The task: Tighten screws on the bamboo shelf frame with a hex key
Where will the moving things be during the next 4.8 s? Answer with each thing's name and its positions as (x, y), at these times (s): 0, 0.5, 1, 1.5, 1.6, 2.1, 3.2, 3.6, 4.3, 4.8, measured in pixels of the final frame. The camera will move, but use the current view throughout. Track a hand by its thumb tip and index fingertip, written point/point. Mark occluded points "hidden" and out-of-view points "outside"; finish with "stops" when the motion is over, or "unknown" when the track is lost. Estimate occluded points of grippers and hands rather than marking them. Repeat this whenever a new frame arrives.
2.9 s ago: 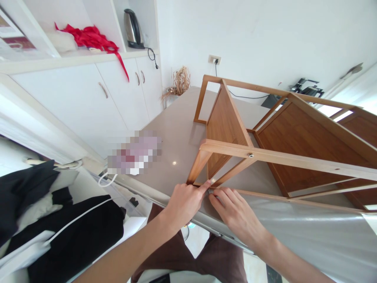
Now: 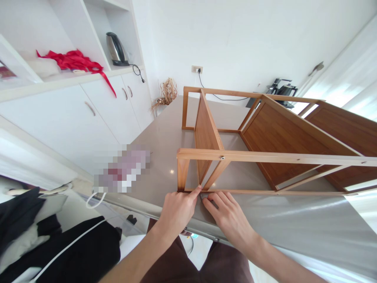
small metal hex key: (202, 196) (202, 195) (203, 196) (202, 196) (202, 196) (202, 196) (202, 197) (206, 202) (214, 201) (209, 202)

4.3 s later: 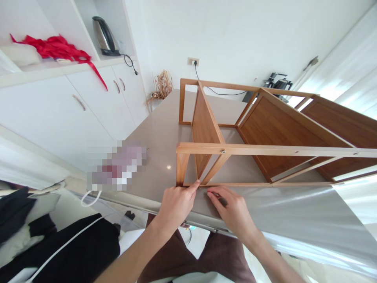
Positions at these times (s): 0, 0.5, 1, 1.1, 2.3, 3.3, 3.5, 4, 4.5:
small metal hex key: (212, 194) (207, 195) (203, 192) (203, 192) (202, 193) (202, 191) (202, 192) (205, 191) (207, 192)
right hand: (212, 194)/(208, 194) (210, 199)/(204, 197) (206, 197)/(201, 197) (205, 197)/(200, 197) (205, 198)/(201, 197) (205, 193)/(206, 193) (205, 193)/(206, 194) (207, 193)/(208, 192) (210, 195)/(208, 188)

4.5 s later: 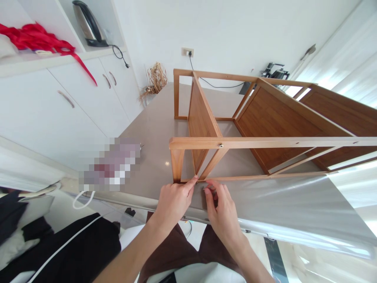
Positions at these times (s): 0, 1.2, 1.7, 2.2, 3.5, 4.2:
small metal hex key: (204, 187) (198, 185) (197, 186) (197, 186) (199, 188) (199, 188)
right hand: (208, 190)/(206, 183) (203, 193)/(196, 185) (203, 195)/(195, 183) (203, 191)/(199, 188) stops

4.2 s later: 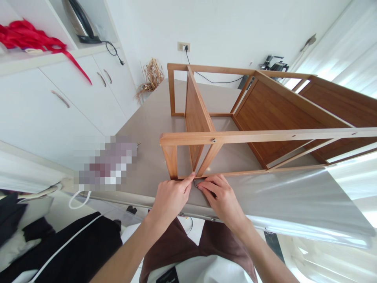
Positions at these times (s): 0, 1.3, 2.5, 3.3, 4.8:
bamboo shelf frame: (249, 123) (250, 123) (250, 122) (249, 123) (257, 123)
left hand: (187, 182)/(193, 175) (188, 182)/(194, 174) (188, 183)/(194, 174) (188, 182)/(193, 174) (184, 186)/(185, 184)

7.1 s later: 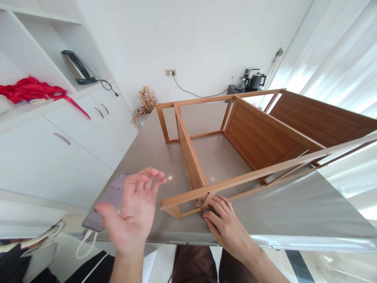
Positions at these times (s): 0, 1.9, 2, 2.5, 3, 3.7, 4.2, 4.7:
small metal hex key: (204, 211) hidden hidden hidden hidden hidden (218, 208) (207, 215)
left hand: (106, 211)/(157, 182) (190, 212)/(194, 197) (190, 211)/(193, 199) (191, 211)/(193, 198) (188, 213)/(194, 197) stops
right hand: (210, 218)/(204, 219) (217, 224)/(212, 223) (218, 224)/(213, 224) (225, 218)/(217, 218) (210, 202)/(207, 199) (211, 210)/(199, 194) (222, 212)/(215, 209) (213, 222)/(208, 222)

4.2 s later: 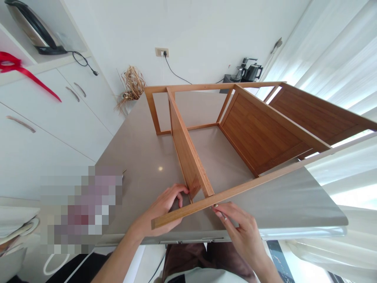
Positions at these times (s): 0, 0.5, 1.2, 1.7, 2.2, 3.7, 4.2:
small metal hex key: (214, 208) (203, 214) (193, 218) (194, 219) (195, 219) (196, 218) (194, 216)
right hand: (219, 212)/(212, 208) (208, 222)/(203, 221) (195, 224)/(193, 222) (197, 226)/(195, 225) (198, 226)/(196, 225) (203, 222)/(196, 222) (201, 224)/(194, 223)

